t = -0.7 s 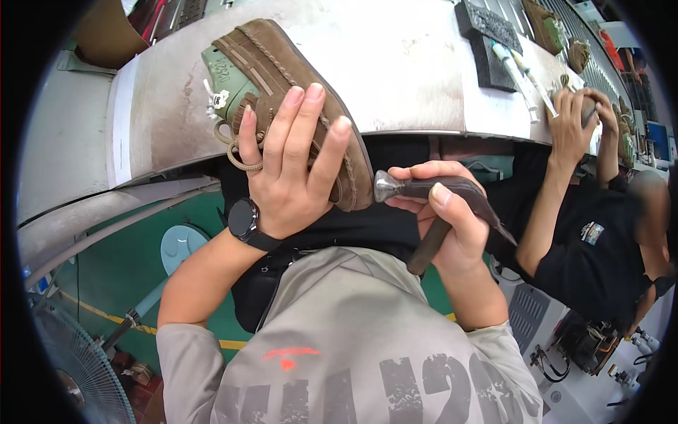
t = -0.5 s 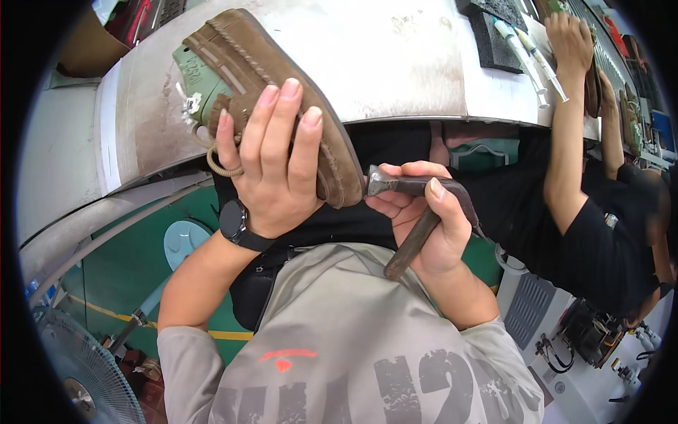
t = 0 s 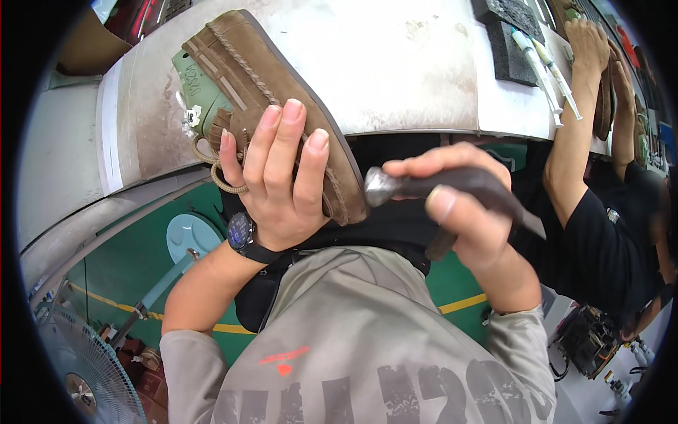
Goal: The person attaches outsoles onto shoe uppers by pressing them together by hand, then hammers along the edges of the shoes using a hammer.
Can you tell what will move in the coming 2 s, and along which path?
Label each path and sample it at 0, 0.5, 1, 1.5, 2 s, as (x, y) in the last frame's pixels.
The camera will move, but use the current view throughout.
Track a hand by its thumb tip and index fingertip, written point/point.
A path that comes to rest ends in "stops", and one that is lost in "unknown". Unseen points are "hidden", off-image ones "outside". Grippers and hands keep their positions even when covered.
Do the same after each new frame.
brown suede shoe on a green last: (278, 114) (273, 112) (269, 112) (255, 108) (260, 117)
cobbler's hammer: (450, 193) (456, 147) (453, 51) (356, 36) outside
left hand: (334, 157)/(319, 128) (315, 154)/(320, 135) (350, 173)/(318, 151) (332, 179)/(318, 161) (338, 175)/(305, 185)
right hand: (424, 199)/(408, 166) (428, 157)/(407, 109) (400, 47)/(379, 38) (318, 43)/(322, 43) (255, 50)/(260, 41)

